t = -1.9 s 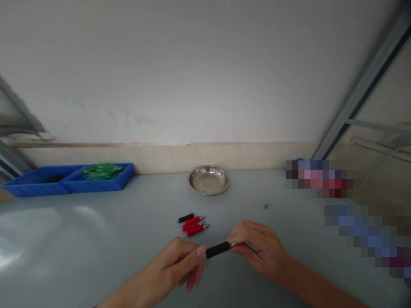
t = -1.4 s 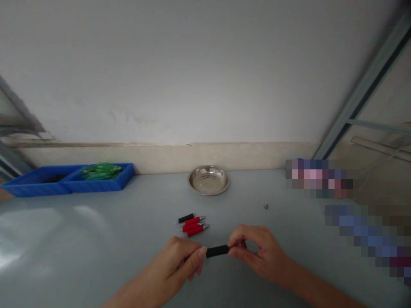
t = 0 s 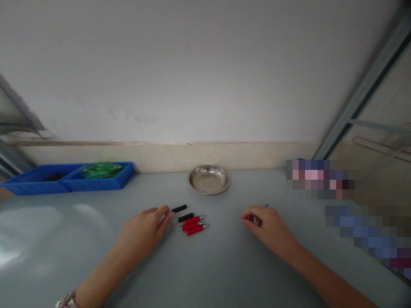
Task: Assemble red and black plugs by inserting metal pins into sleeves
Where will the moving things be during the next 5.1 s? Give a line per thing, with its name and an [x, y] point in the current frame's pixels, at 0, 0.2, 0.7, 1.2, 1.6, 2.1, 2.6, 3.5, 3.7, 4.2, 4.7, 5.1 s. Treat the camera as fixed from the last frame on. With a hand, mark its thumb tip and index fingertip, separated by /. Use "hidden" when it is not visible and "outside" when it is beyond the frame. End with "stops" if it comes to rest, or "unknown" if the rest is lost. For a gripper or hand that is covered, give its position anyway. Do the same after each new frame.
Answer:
clear pen barrel with red grip: [195, 230] [195, 230] [195, 230] [195, 230] [195, 230] [195, 230] [195, 230] [195, 232] [195, 233] [199, 233] [217, 250] [219, 248]
silver cone pen tip: [245, 218] [245, 220] hidden hidden hidden [257, 217] [258, 218] stops
silver cone pen tip: [205, 226] [205, 226] [205, 226] [205, 226] [205, 226] [205, 226] [205, 226] [205, 226] [206, 226] [211, 226] [229, 245] [230, 244]
left hand: [173, 213]/[170, 218] [174, 217]/[173, 219] [175, 217]/[177, 215] [175, 216]/[181, 211] [176, 217]/[182, 211] [175, 216]/[182, 211] [174, 216]/[183, 213] [190, 240]/[192, 238] [188, 243]/[189, 237] [191, 240]/[192, 240] [205, 258]/[206, 260] [208, 260]/[205, 256]
right hand: [245, 219]/[242, 223] [246, 221]/[243, 225] [250, 220]/[247, 224] [258, 218]/[255, 222] [257, 218]/[253, 220] [261, 218]/[255, 219] [262, 217]/[256, 217] [255, 218]/[253, 213] [256, 218]/[254, 213] [243, 220]/[242, 217] [227, 244]/[232, 255] [228, 239]/[240, 256]

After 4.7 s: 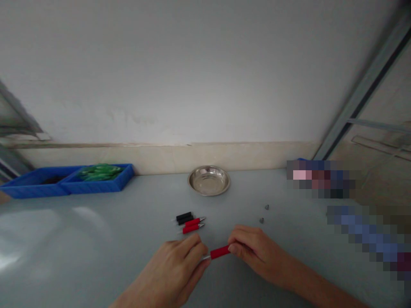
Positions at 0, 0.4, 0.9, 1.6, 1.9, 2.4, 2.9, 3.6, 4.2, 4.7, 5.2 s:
clear pen barrel with red grip: [218, 252] [220, 251] [219, 250] [219, 253] [220, 254] [218, 248] [219, 247] [199, 220] [181, 211] stops
silver cone pen tip: [231, 247] [231, 247] [232, 246] [233, 244] [234, 244] [235, 242] [233, 242] [236, 229] [241, 227] [255, 223] hidden
left hand: [206, 261]/[207, 263] [209, 263]/[207, 259] [206, 258]/[204, 267] [209, 262]/[206, 277] [211, 263]/[207, 275] [206, 255]/[201, 275] [207, 254]/[204, 271] [190, 227]/[191, 230] [173, 214]/[175, 212] [174, 216]/[179, 211] [190, 235]/[191, 235]
right hand: [228, 247]/[233, 258] [229, 241]/[241, 258] [230, 243]/[239, 259] [231, 250]/[238, 263] [233, 251]/[239, 263] [231, 256]/[230, 248] [231, 240]/[241, 258] [237, 231]/[243, 242] [243, 229]/[247, 237] [258, 224]/[260, 228] [259, 222]/[266, 229]

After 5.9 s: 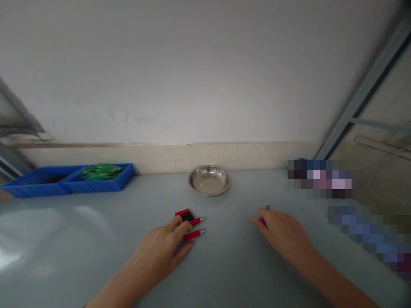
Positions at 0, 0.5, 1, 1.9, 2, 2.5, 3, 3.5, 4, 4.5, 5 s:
clear pen barrel with red grip: [191, 235] [192, 235] [212, 251] [220, 250] [219, 250] [218, 245] [217, 245] [218, 247] [218, 251] stops
silver cone pen tip: [203, 231] [203, 231] [226, 246] [230, 242] [231, 241] [233, 239] [233, 239] [233, 242] [233, 243] [233, 249] [236, 245]
left hand: [189, 243]/[192, 236] [187, 240]/[187, 239] [207, 257]/[207, 258] [210, 257]/[205, 264] [210, 258]/[205, 267] [208, 253]/[203, 263] [207, 251]/[203, 262] [207, 253]/[203, 263] [209, 255]/[203, 275] [210, 252]/[198, 292] [207, 247]/[193, 291]
right hand: [256, 218]/[262, 225] [252, 218]/[258, 225] [227, 248]/[223, 247] [230, 241]/[241, 259] [230, 243]/[240, 258] [227, 251]/[229, 245] [230, 244]/[235, 252] [232, 243]/[236, 254] [234, 246]/[231, 247] [237, 253]/[229, 251] [243, 248]/[232, 247]

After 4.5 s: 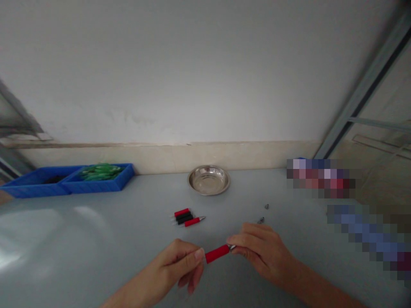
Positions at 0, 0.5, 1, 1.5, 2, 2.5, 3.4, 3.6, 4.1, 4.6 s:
clear pen barrel with red grip: [216, 253] [215, 251] [194, 213] [174, 209] [175, 211] [174, 203] [178, 210] stops
silver cone pen tip: [232, 247] [234, 244] [233, 234] [233, 237] [233, 235] [243, 225] [248, 225] [254, 225] stops
left hand: [209, 251]/[197, 290] [206, 246]/[192, 290] [187, 224]/[188, 223] [164, 210]/[165, 209] [165, 213]/[169, 209] [170, 213]/[171, 205] [176, 214]/[184, 207] [181, 217]/[187, 208] [189, 225]/[191, 210] [188, 228]/[193, 215]
right hand: [236, 252]/[228, 250] [242, 247]/[231, 246] [235, 235]/[235, 241] [235, 237]/[237, 244] [235, 236]/[237, 243] [245, 226]/[247, 229] [252, 225]/[252, 229] [257, 225]/[257, 228] [261, 226]/[257, 227] [256, 227]/[254, 226]

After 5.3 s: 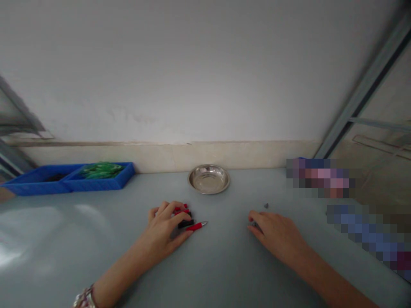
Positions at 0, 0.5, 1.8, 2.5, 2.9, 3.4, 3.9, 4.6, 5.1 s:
clear pen barrel with red grip: [194, 227] [193, 228] [195, 238] [214, 243] [217, 246] [218, 244] [217, 245] [216, 242] [215, 241]
silver cone pen tip: [204, 223] [204, 224] [207, 232] [228, 238] [229, 242] [230, 240] [230, 239] stops
left hand: [190, 230]/[193, 221] [191, 235]/[192, 231] [183, 244]/[183, 246] [199, 249]/[201, 253] [202, 252]/[204, 257] [206, 255]/[204, 256] [206, 252]/[202, 262] [205, 248]/[202, 259] [204, 248]/[202, 258]
right hand: [253, 226]/[251, 224] [253, 226]/[250, 224] [247, 229]/[245, 228] [230, 237]/[232, 250] [226, 242]/[231, 255] [228, 236]/[236, 255] [227, 241]/[234, 254] [227, 238]/[235, 250] [228, 240]/[228, 242]

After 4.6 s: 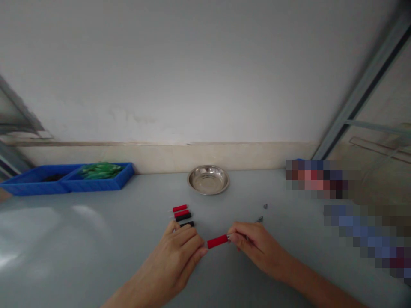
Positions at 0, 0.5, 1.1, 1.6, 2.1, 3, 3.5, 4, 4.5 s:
clear pen barrel with red grip: [216, 242] [215, 241] [216, 241] [216, 242] [216, 242] [215, 245] [214, 245] [212, 247] [189, 207]
silver cone pen tip: [230, 237] [230, 236] [230, 237] [230, 237] [230, 238] [230, 240] [229, 243] [228, 247] [231, 230]
left hand: [205, 248]/[202, 259] [204, 248]/[202, 258] [204, 246]/[203, 257] [204, 248]/[203, 259] [205, 246]/[204, 259] [208, 237]/[195, 283] [207, 236]/[194, 279] [204, 235]/[188, 273] [182, 216]/[181, 221]
right hand: [227, 238]/[235, 250] [228, 240]/[228, 242] [229, 238]/[229, 246] [228, 241]/[228, 247] [231, 241]/[225, 240] [237, 242]/[227, 239] [239, 244]/[227, 240] [241, 249]/[228, 245] [235, 233]/[230, 233]

